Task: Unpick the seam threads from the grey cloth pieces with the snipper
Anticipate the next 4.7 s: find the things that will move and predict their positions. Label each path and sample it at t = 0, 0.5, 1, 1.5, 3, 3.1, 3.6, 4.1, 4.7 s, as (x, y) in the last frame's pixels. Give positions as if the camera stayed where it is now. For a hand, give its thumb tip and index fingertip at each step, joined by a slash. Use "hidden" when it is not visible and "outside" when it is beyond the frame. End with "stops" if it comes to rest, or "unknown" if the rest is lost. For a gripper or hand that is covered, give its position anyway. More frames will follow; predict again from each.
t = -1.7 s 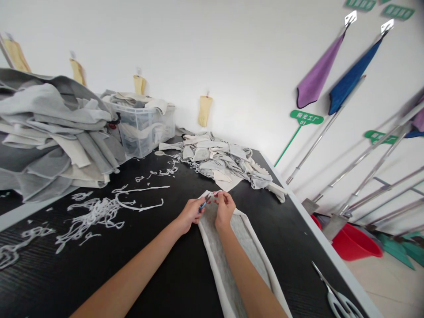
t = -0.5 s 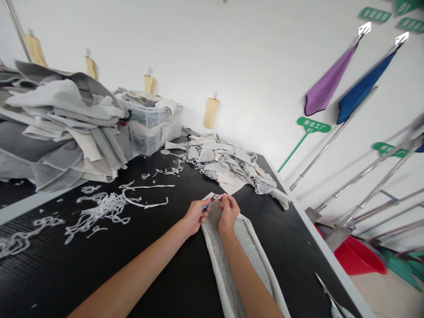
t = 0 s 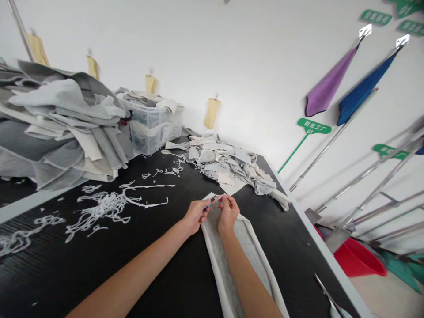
blue thread snipper: (208, 205) (208, 205) (185, 223) (153, 285) (150, 305) (151, 304) (151, 307) (153, 304) outside
long grey cloth piece with folded edges: (240, 258) (238, 255) (226, 284) hidden hidden hidden (230, 304) (216, 281) (236, 307)
left hand: (212, 200)/(215, 204) (213, 200)/(214, 204) (191, 218)/(195, 222) (148, 297)/(159, 273) (145, 316)/(161, 286) (146, 317)/(162, 286) outside/(164, 289) outside/(164, 289) outside
right hand: (224, 195)/(223, 197) (225, 195)/(223, 197) (220, 195)/(220, 196) (202, 187)/(203, 190) (220, 254)/(218, 237) (247, 262)/(245, 239) (233, 249)/(246, 227) (213, 254)/(229, 225) outside/(212, 308)

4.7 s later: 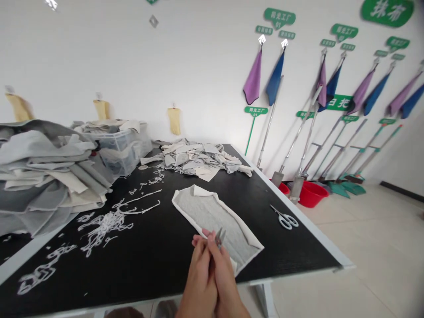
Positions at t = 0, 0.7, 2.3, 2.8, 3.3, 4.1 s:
blue thread snipper: (218, 240) (287, 290) (261, 258) (261, 255) (259, 259) (224, 275)
long grey cloth piece with folded edges: (213, 223) (223, 223) hidden hidden (41, 135) (41, 135)
left hand: (212, 257)/(214, 234) (203, 219)/(228, 204) unknown
right hand: (210, 237)/(203, 232) (282, 265)/(272, 278) (256, 243)/(253, 258) (254, 242)/(251, 258) (254, 243)/(251, 257) (226, 254)/(210, 246)

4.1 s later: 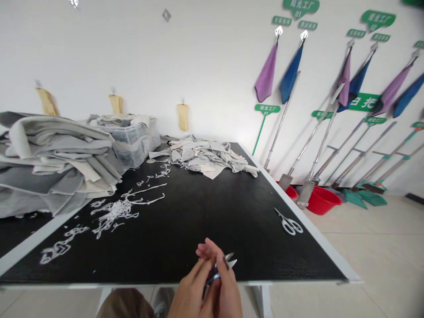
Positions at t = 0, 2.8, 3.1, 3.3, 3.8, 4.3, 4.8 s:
blue thread snipper: (219, 270) hidden (161, 229) (152, 230) (173, 203) (125, 109) (141, 103)
wide light grey cloth piece: hidden (226, 132) (214, 135) (199, 162) (196, 235) (199, 171) (213, 157)
right hand: (222, 251)/(208, 241) (234, 86)/(235, 93) (218, 90)/(225, 100) (208, 102)/(217, 108) (202, 119)/(218, 131) (261, 105)/(266, 118) (295, 86)/(288, 101)

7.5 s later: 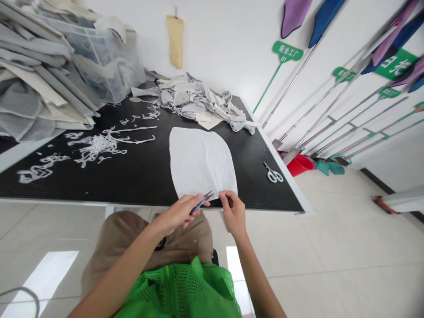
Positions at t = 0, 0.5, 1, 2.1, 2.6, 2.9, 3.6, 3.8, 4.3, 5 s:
blue thread snipper: (201, 202) (204, 198) (206, 198) (210, 197) (212, 196) (211, 196) (192, 210) (176, 229) (149, 239) (148, 239)
short white seam thread: (218, 196) (218, 197) (220, 197) (219, 198) (219, 198) (219, 198) (226, 202) (228, 198) (125, 130) (90, 127)
left hand: (204, 193)/(209, 205) (207, 192)/(208, 203) (212, 190)/(210, 204) (213, 190)/(215, 200) (213, 192)/(216, 200) (214, 191)/(217, 200) (190, 207)/(191, 220) (172, 223)/(180, 230) (143, 234)/(161, 238) (142, 234)/(158, 238)
right hand: (222, 194)/(220, 196) (222, 196)/(222, 195) (222, 198)/(224, 196) (222, 201)/(224, 199) (222, 202)/(224, 201) (222, 203)/(223, 201) (228, 207)/(232, 206) (231, 204)/(235, 201) (134, 134)/(133, 133) (99, 127)/(97, 131)

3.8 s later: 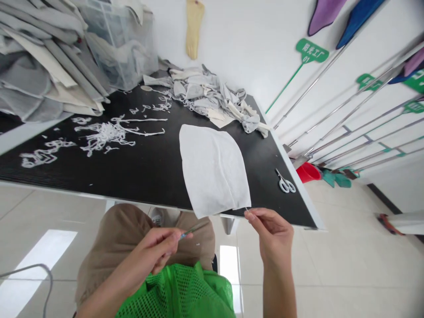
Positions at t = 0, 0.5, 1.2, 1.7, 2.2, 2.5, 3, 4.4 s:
blue thread snipper: (184, 236) (155, 244) (153, 244) (160, 248) (157, 220) (235, 236) (287, 252) hidden
wide light grey cloth piece: (214, 170) (214, 170) (214, 170) (214, 170) (214, 170) (214, 170) (214, 170) (260, 192)
short white seam thread: (246, 209) (142, 122) (103, 115) (95, 112) hidden hidden hidden hidden
left hand: (181, 231)/(187, 237) (149, 240)/(167, 243) (148, 238)/(163, 242) (156, 243)/(168, 254) (143, 229)/(159, 212) (220, 251)/(234, 223) (209, 179)/(198, 159) (251, 192)/(272, 173)
right hand: (248, 216)/(253, 213) (146, 126)/(145, 125) (108, 114)/(106, 118) (107, 111)/(96, 113) (202, 179)/(201, 171) (224, 238)/(209, 223) (286, 237)/(273, 241) unknown

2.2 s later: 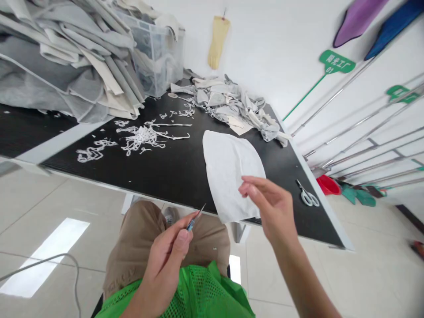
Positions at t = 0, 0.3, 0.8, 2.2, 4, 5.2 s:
blue thread snipper: (194, 221) (271, 246) (322, 269) hidden hidden (280, 195)
wide light grey cloth piece: (232, 172) (232, 172) (232, 172) (297, 204) hidden (175, 17)
left hand: (186, 229)/(193, 213) (256, 259)/(271, 233) (235, 186)/(225, 165) (290, 204)/(313, 187) unknown
right hand: (246, 187)/(242, 179) (262, 247)/(244, 229) (320, 253)/(304, 256) unknown

